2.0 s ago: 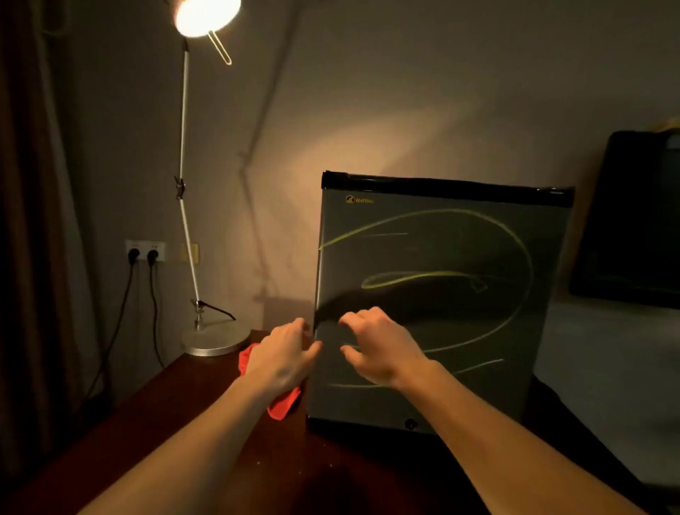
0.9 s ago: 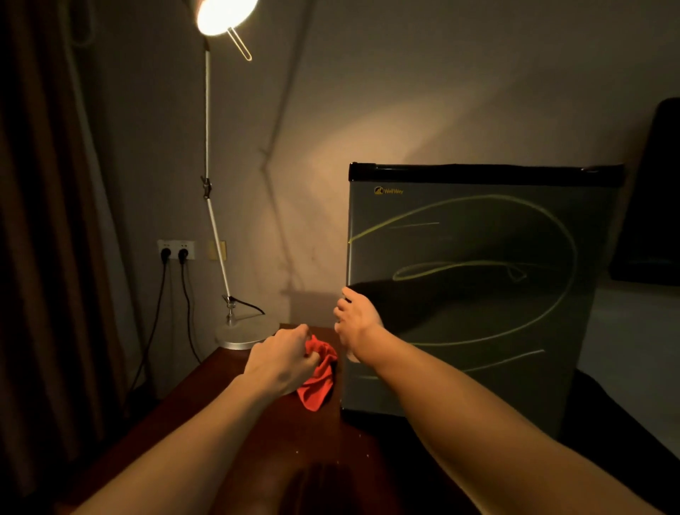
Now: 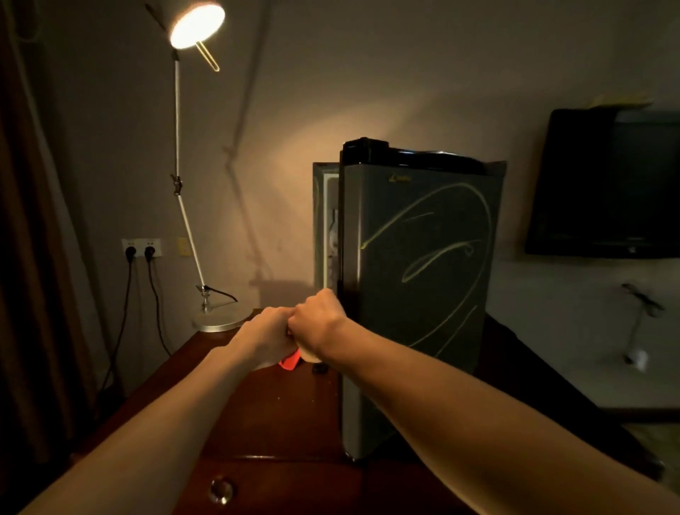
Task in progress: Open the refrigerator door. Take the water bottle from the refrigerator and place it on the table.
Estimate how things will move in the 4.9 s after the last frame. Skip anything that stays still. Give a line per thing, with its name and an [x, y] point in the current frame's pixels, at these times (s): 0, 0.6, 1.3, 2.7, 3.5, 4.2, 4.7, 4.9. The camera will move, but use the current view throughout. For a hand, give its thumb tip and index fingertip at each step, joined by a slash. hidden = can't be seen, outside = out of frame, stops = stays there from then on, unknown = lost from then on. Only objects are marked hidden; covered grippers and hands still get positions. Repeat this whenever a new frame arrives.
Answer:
mini fridge door: [420, 292] [550, 327] [626, 304] [489, 271] stops
clear water bottle: hidden [349, 293] [349, 293] [345, 275] [344, 305] [206, 356] [205, 341] [207, 343]
clear water bottle: hidden [373, 293] [373, 293] [372, 286] [371, 300] [251, 346] [238, 339] [240, 338]
left hand: [294, 336]/[302, 332] [424, 344]/[429, 316] [460, 380]/[463, 350] [355, 291]/[341, 261] [355, 307]/[337, 288] [222, 353]/[209, 324] [219, 336]/[206, 310] [222, 338]/[208, 313]
right hand: [293, 338]/[294, 326] [425, 351]/[422, 327] [491, 375]/[483, 360] [357, 287]/[366, 269] [354, 301]/[368, 285] [235, 341]/[254, 322] [222, 336]/[239, 317] [224, 338]/[240, 318]

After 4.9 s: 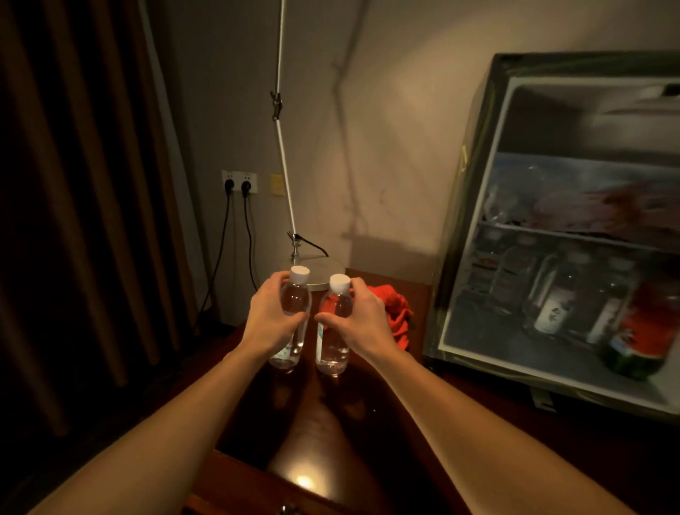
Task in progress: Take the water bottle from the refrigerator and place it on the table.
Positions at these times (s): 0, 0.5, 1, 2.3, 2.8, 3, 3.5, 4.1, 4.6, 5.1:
clear water bottle: [335, 325] [345, 312] stops
clear water bottle: outside outside outside [555, 292] [482, 351] [399, 376] [254, 359] [258, 345] stops
clear water bottle: [606, 303] [606, 303] [606, 303] [584, 302] [519, 352] [438, 381] [316, 361] [307, 352] [311, 342] [311, 342]
left hand: [311, 314]/[297, 278] [329, 304]/[297, 251] [551, 349]/[532, 289] [565, 301]/[534, 265] [502, 359]/[469, 310] [425, 375]/[390, 325] [278, 361]/[250, 321] [275, 375]/[243, 354] [452, 396]/[430, 379] [529, 310]/[501, 278]
right hand: [314, 317]/[337, 294] [382, 326]/[393, 303] [550, 343]/[563, 314] [570, 281]/[588, 265] [514, 305]/[537, 308] [428, 331]/[453, 334] [300, 324]/[320, 322] [303, 334]/[330, 324] [469, 374]/[481, 341] [531, 303]/[537, 286]

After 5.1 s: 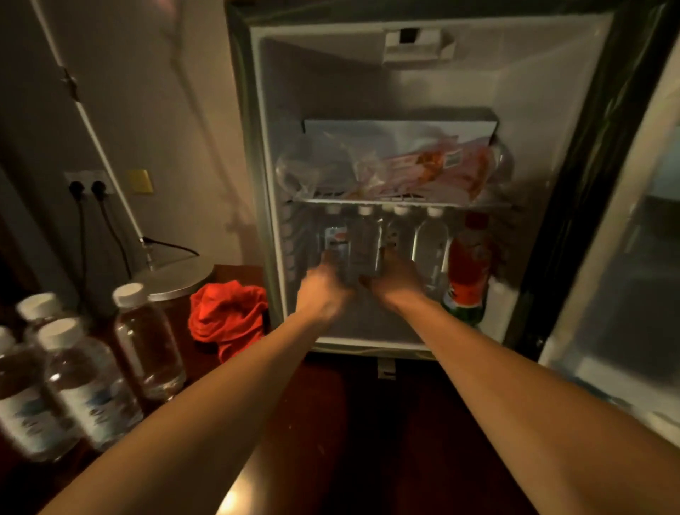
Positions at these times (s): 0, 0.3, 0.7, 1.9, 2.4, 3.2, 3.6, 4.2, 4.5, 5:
clear water bottle: [335, 239] [334, 234] [341, 248] [112, 425] [101, 414] [93, 403] stops
clear water bottle: [364, 242] [364, 233] [371, 250] [181, 401] [175, 386] [173, 374] stops
clear water bottle: [397, 236] [397, 236] [397, 236] [397, 236] [397, 236] [397, 236] [397, 236] [387, 251] [361, 256] [314, 321]
clear water bottle: [430, 250] [430, 250] [430, 250] [430, 250] [430, 250] [430, 250] [436, 234] [427, 249] [389, 259] [364, 317]
left hand: [359, 283]/[336, 254] [355, 255]/[314, 226] [347, 256]/[323, 229] [139, 437]/[92, 385] [135, 425]/[90, 411] [384, 320]/[370, 290] [398, 249]/[384, 241] [407, 245]/[402, 234] [374, 251]/[368, 242] [345, 320]/[305, 288]
right hand: [362, 275]/[372, 256] [346, 243]/[378, 212] [355, 242]/[375, 220] [142, 408]/[181, 353] [146, 404]/[192, 330] [395, 287]/[419, 261] [406, 231]/[443, 213] [423, 235]/[437, 222] [386, 240]/[398, 224] [335, 290]/[369, 275]

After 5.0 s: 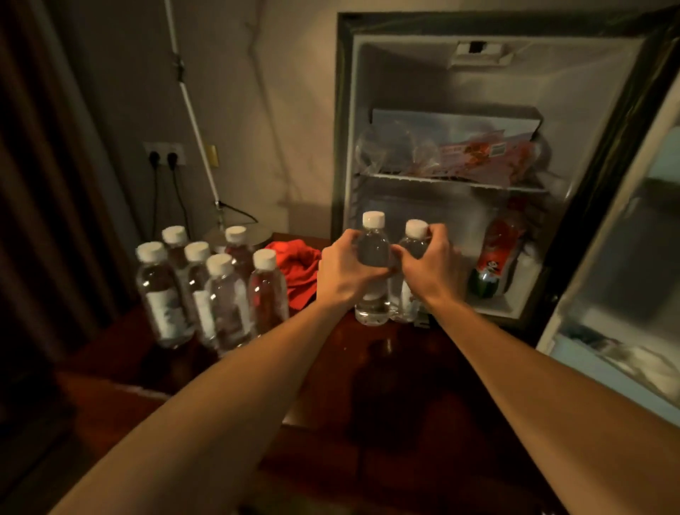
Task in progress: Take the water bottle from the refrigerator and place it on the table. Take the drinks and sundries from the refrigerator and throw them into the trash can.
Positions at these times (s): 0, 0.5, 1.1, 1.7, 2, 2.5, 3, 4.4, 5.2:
clear water bottle: [373, 269] [238, 356] [75, 346] [99, 313] [97, 316] [97, 316] [97, 316] hidden hidden
clear water bottle: [411, 272] [308, 347] [155, 342] [152, 319] [153, 322] [153, 322] [153, 322] hidden hidden
red-labelled drink bottle: [498, 253] [498, 253] [498, 253] [498, 253] [498, 253] [498, 253] [498, 253] [476, 251] [620, 411]
clear plastic bag: [393, 152] [393, 152] [393, 152] [393, 152] [393, 152] [393, 152] [393, 152] [419, 180] [595, 427]
left hand: [402, 265]/[370, 241] [272, 362]/[233, 301] [105, 338]/[56, 311] [127, 327]/[90, 295] [112, 360]/[88, 377] [283, 366]/[277, 369] [433, 309]/[426, 285] [413, 182]/[395, 184] [624, 375]/[596, 408]
right hand: [393, 244]/[421, 236] [280, 315]/[318, 295] [104, 322]/[154, 291] [117, 299]/[145, 273] [137, 325]/[166, 292] [304, 317]/[318, 297] [462, 281]/[497, 257] [470, 233]/[500, 208] outside

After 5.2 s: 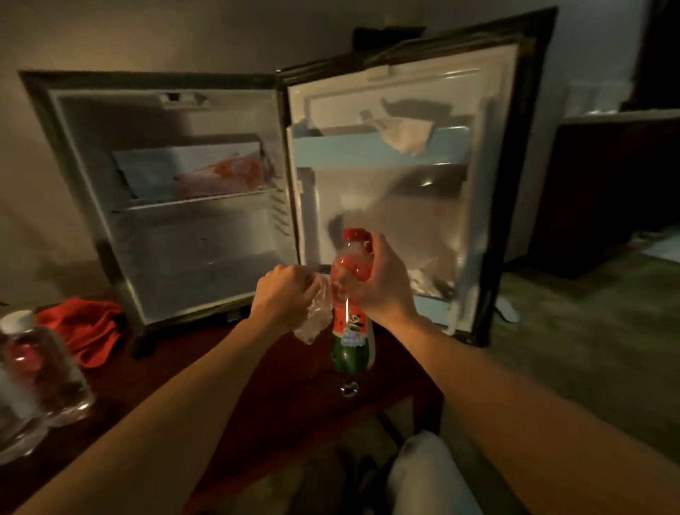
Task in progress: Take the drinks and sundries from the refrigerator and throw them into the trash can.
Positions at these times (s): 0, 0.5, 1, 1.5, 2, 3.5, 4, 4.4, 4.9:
red-labelled drink bottle: [353, 303] [541, 372] [659, 469] [663, 504] hidden hidden hidden hidden hidden
clear plastic bag: [314, 308] [523, 377] [613, 435] [611, 458] [643, 484] hidden hidden hidden hidden
crumpled white tissue: [423, 282] [423, 282] [423, 282] [423, 282] [423, 282] [423, 282] [423, 282] [387, 265] [380, 257]
left hand: [317, 274]/[308, 297] [532, 338]/[517, 359] [608, 414]/[606, 425] [595, 460]/[588, 434] [640, 469]/[625, 449] [376, 348]/[372, 351] [342, 281]/[344, 261] [350, 275]/[348, 265] [365, 268]/[359, 274]
right hand: [330, 264]/[354, 245] [536, 329]/[561, 309] [656, 424]/outside [672, 461]/outside outside [382, 361]/[382, 355] [401, 264]/[379, 243] [415, 276]/[394, 250] [383, 249]/[385, 242]

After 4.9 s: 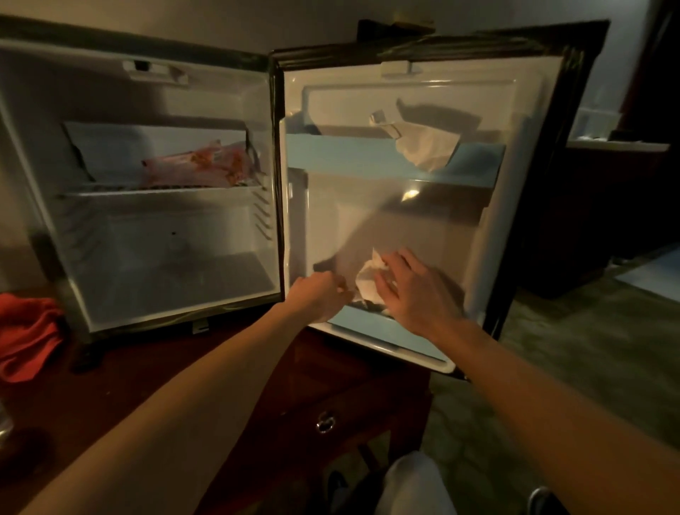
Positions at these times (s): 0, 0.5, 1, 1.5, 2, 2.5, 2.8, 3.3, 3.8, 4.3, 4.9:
crumpled white tissue: [345, 289] [327, 263] [399, 395] [525, 472] outside outside outside outside outside outside hidden
crumpled white tissue: [371, 279] [392, 277] [455, 379] [592, 486] outside outside outside outside stops
crumpled white tissue: [413, 309] [413, 309] [413, 309] [413, 309] [413, 309] [413, 309] [413, 309] [413, 309] [413, 309] [413, 309] [391, 304]
left hand: [353, 288]/[344, 293] [339, 257]/[335, 268] [426, 370]/[409, 389] [560, 462]/[545, 480] outside/[602, 511] outside/[570, 496] [571, 504]/[568, 493] [544, 481]/[534, 477] [433, 416]/[429, 407] [349, 323]/[359, 304] [342, 283]/[329, 288]
right hand: [377, 273]/[379, 263] [408, 271]/[397, 258] [439, 373]/[449, 378] [592, 465]/[590, 484] outside outside outside [563, 466]/[564, 453] [449, 407]/[449, 401] [414, 310]/[388, 284] [393, 310]/[378, 301]

